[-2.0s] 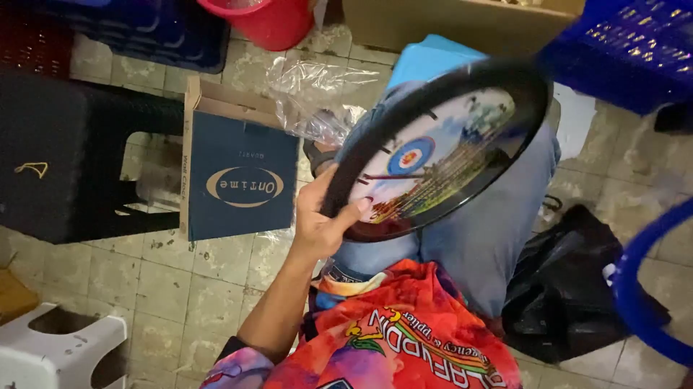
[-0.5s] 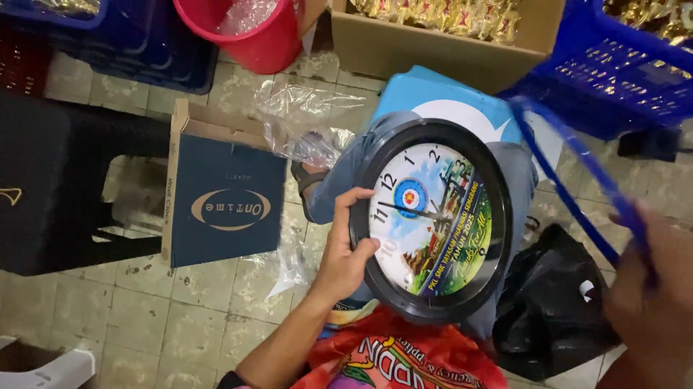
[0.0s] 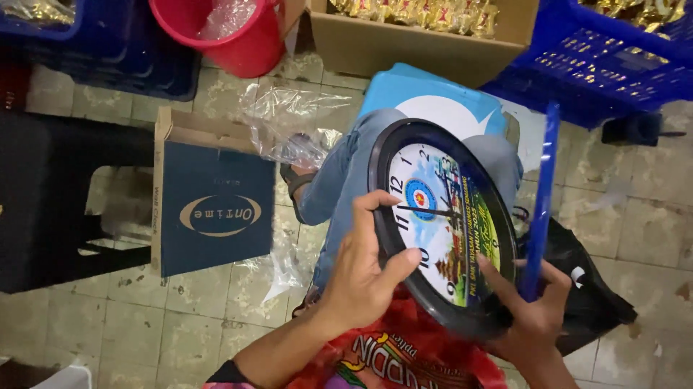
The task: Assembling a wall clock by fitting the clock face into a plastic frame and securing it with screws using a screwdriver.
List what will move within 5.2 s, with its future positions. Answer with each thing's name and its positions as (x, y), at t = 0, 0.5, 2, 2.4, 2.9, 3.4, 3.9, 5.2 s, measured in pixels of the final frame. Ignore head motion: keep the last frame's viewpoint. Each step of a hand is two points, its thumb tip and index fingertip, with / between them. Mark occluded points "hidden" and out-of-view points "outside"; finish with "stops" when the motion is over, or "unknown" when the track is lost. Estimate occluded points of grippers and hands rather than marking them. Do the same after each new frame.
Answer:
black round wall clock body with printed face: (444, 227) (461, 258) (474, 263) (476, 257) (440, 259) (448, 260) (504, 311) (451, 242)
blue plastic ring frame: (539, 205) (548, 205) (499, 223) (497, 194) (458, 213) (459, 216) (479, 250) (449, 171)
left hand: (408, 257)/(394, 196) (397, 239)/(413, 233) (409, 246)/(408, 228) (396, 259)/(390, 235) (405, 242)/(397, 237) (368, 291)/(377, 248) (426, 321)/(450, 284) (405, 223)/(407, 179)
right hand: (467, 309)/(484, 265) (510, 304)/(518, 281) (581, 218)/(593, 192) (604, 200)/(619, 183) (539, 213)/(543, 189) (550, 226)/(558, 210) (547, 248)/(542, 217) (527, 260)/(546, 227)

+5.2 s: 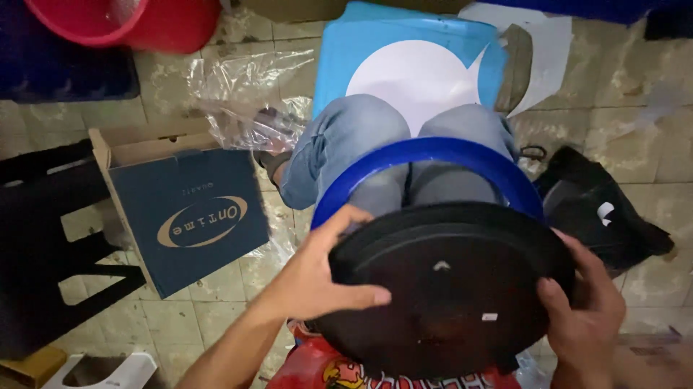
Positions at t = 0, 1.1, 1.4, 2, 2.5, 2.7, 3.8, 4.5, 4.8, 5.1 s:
black round wall clock body with printed face: (444, 290) (445, 242) (449, 248) (434, 267) (443, 264) (434, 262) outside outside outside outside
blue plastic ring frame: (428, 216) (443, 214) (453, 223) (445, 237) (442, 240) (429, 246) stops
left hand: (378, 298)/(376, 233) (369, 235)/(356, 170) (371, 236)/(355, 176) (361, 258)/(346, 202) (373, 242)/(354, 185) (371, 236)/(349, 182) outside outside/(328, 378) outside/(331, 380) outside
right hand: (541, 283)/(563, 238) (504, 282)/(558, 229) (501, 286)/(564, 237) (499, 295)/(540, 257) (527, 288)/(558, 267) (517, 289)/(530, 267) outside outside outside/(457, 388) outside/(472, 368)

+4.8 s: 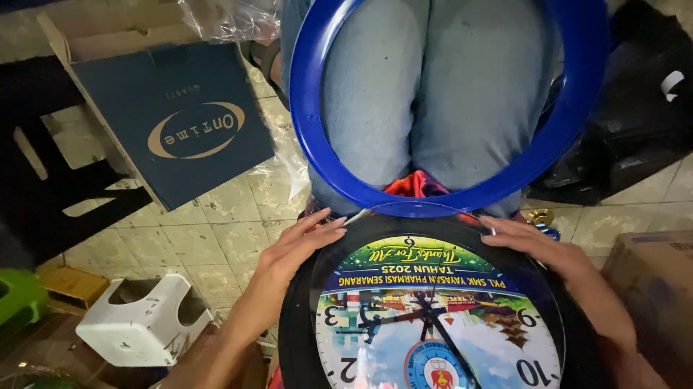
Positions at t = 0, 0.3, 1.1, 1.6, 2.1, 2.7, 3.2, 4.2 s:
black round wall clock body with printed face: (433, 316) (434, 319) (438, 326) (437, 319) (454, 231) (436, 102) (435, 98) (452, 157)
left hand: (335, 283)/(346, 237) (339, 282)/(347, 245) (347, 288)/(348, 268) (348, 287)/(358, 258) (321, 233)/(322, 209) (334, 142)/(296, 85) (337, 142)/(289, 94) (336, 157)/(329, 131)
right hand: (503, 297)/(478, 246) (506, 255)/(492, 238) (523, 295)/(497, 264) (523, 295)/(511, 279) (539, 250)/(550, 202) (534, 159)/(565, 113) (529, 157)/(585, 88) (556, 203)/(558, 159)

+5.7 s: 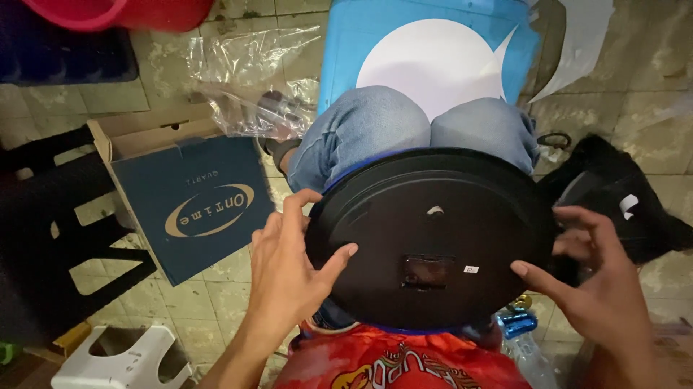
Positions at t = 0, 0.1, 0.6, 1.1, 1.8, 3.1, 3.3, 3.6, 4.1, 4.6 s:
blue plastic ring frame: (429, 238) (429, 238) (429, 238) (429, 238) (430, 222) (431, 229) stops
right hand: (521, 276)/(558, 213) (523, 277)/(558, 214) (536, 287)/(571, 211) (528, 289)/(571, 222) (535, 283)/(586, 220) (522, 270)/(564, 221) (522, 267)/(564, 225) (524, 266)/(565, 222) (521, 271)/(575, 231) (506, 265)/(510, 229)

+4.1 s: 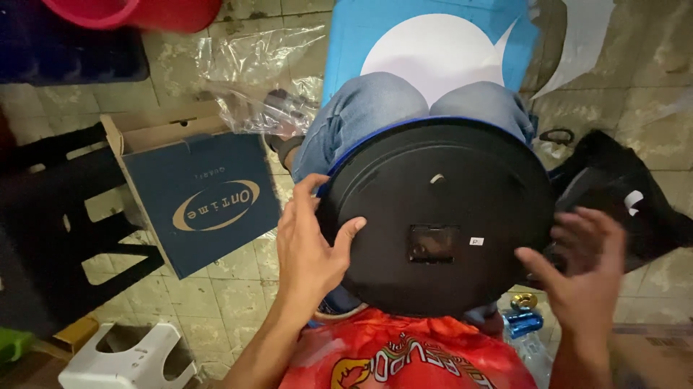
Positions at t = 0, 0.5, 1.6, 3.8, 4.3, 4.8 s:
black round wall clock body with printed face: (435, 218) (435, 220) (435, 219) hidden (460, 205) (440, 204)
blue plastic ring frame: (433, 214) (434, 216) (435, 215) hidden (456, 202) (437, 202)
left hand: (358, 221)/(324, 177) (357, 223)/(327, 178) (354, 225)/(328, 216) unknown
right hand: (525, 253)/(577, 212) (511, 250)/(514, 216) (513, 252)/(518, 223) (556, 70)/(559, 69) (597, 67)/(606, 61) (585, 100)/(592, 82)

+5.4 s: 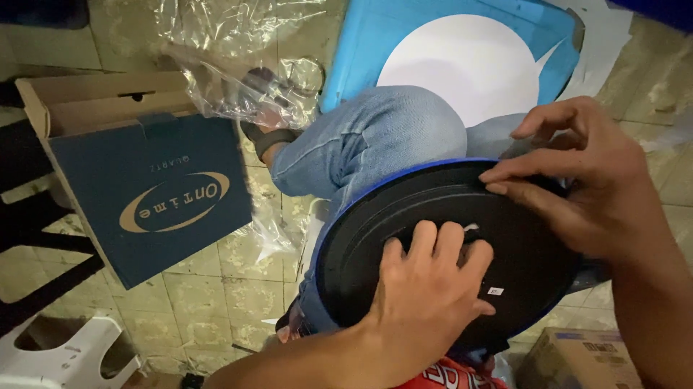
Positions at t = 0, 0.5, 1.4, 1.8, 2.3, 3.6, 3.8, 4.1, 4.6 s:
black round wall clock body with printed face: (446, 257) (445, 257) (452, 264) (433, 282) (442, 286) (445, 269) (441, 267) stops
blue plastic ring frame: (444, 255) (443, 255) (449, 262) (432, 278) (442, 282) (442, 267) (439, 264) stops
blue-handled screwdriver: (523, 145) (523, 145) (523, 145) (523, 145) (509, 148) (651, 287) (631, 281) (618, 269) (611, 271)
left hand: (487, 307)/(470, 259) (488, 305)/(471, 262) (489, 309)/(465, 258) (466, 326)/(421, 276) (474, 325)/(425, 283) (491, 305)/(464, 251) (490, 302)/(467, 241) stops
right hand: (502, 195)/(496, 178) (498, 202)/(491, 183) (557, 181)/(563, 124) (523, 180)/(526, 175) (506, 166)/(510, 167) (582, 261)/(654, 251) (549, 242)/(616, 232) (542, 230)/(600, 219) (534, 237)/(588, 218)

